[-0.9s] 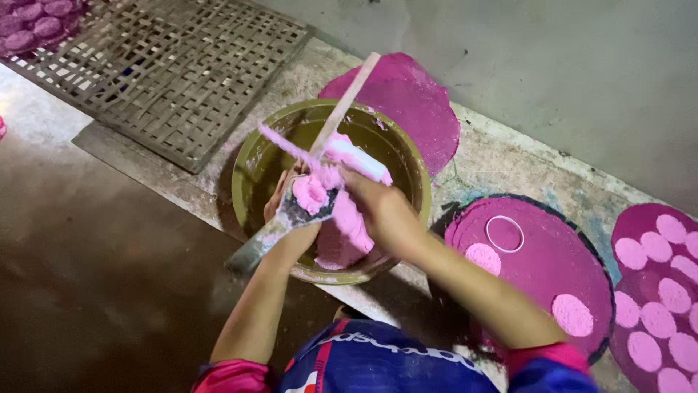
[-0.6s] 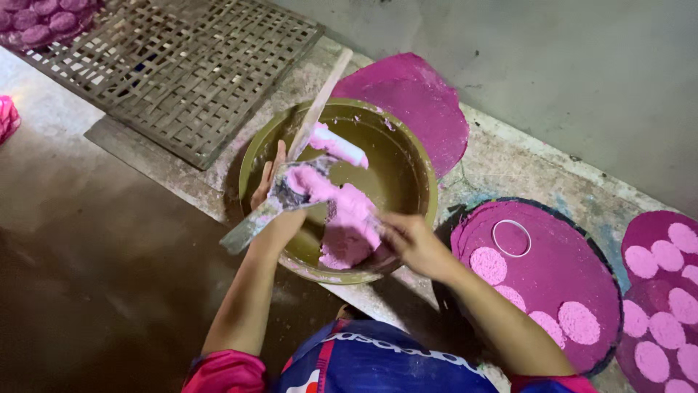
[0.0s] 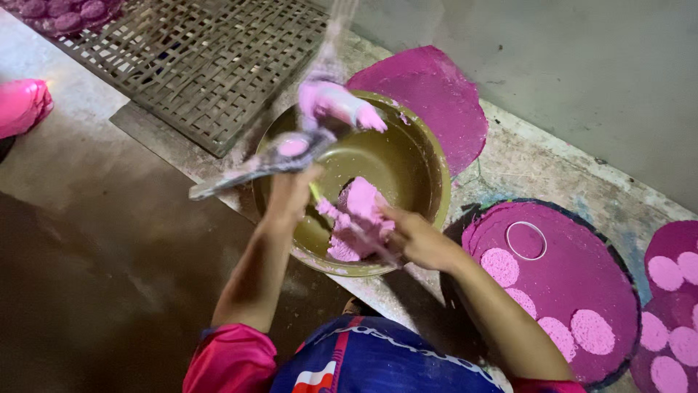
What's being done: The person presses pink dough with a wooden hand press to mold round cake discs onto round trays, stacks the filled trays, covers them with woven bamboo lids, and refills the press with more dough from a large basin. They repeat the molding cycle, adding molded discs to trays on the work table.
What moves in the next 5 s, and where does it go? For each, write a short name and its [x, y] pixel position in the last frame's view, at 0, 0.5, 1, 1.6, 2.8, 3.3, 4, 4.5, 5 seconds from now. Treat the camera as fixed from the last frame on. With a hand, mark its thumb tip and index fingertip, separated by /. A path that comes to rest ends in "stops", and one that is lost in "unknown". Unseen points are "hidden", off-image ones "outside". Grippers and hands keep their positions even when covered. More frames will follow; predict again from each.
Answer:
wooden hand press: [297, 140] [478, 292] [494, 357] [576, 370] [593, 354] [554, 325] [532, 290] [516, 290] [527, 279]
flat dough scraper stick: [360, 231] [345, 245] stops
white ring mold: [526, 240] [526, 240] [526, 240] [526, 240] [507, 302] stops
black-rimmed round tray with magenta mat: [551, 293] [551, 293] [551, 293] [520, 308] [538, 309] [546, 309] stops
left hand: [320, 175]/[320, 161] [445, 311]/[463, 292] [486, 375]/[499, 361] [487, 241]/[481, 216] [488, 318]/[503, 291] [483, 218]/[510, 231] [471, 213]/[481, 220] [462, 209]/[473, 218] [468, 198]/[480, 208]
right hand: [387, 223]/[376, 192] [580, 301]/[614, 250] [513, 382]/[532, 361] outside outside/[562, 383] [602, 363]/outside [569, 324]/[565, 342] [548, 321]/[544, 358] [554, 312]/[549, 333]

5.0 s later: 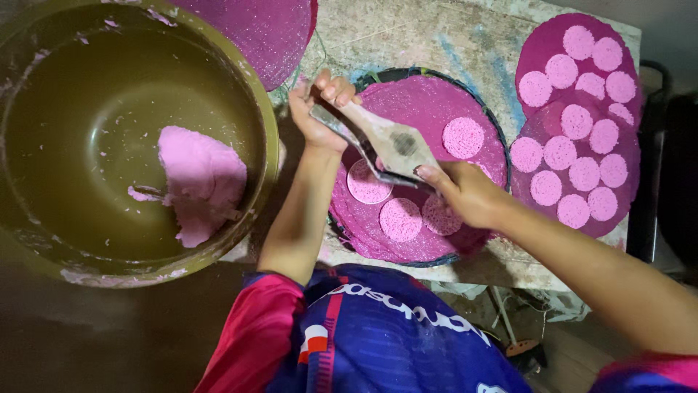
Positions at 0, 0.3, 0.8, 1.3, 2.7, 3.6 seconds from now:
wooden hand press: [390, 147] [397, 144] [559, 198] [577, 239] [424, 153] [424, 142]
white ring mold: [370, 181] [370, 181] [373, 180] [414, 177] [415, 184] [415, 184]
left hand: [300, 79]/[317, 86] [294, 80]/[334, 70] [366, 202]/[359, 132] [398, 200]/[404, 180] [352, 82]/[368, 101] [345, 67]/[376, 84]
right hand: [421, 171]/[428, 188] [433, 187]/[421, 177] [574, 261]/[517, 213] [583, 301]/[530, 249] [453, 178]/[461, 179] [452, 169]/[459, 172]

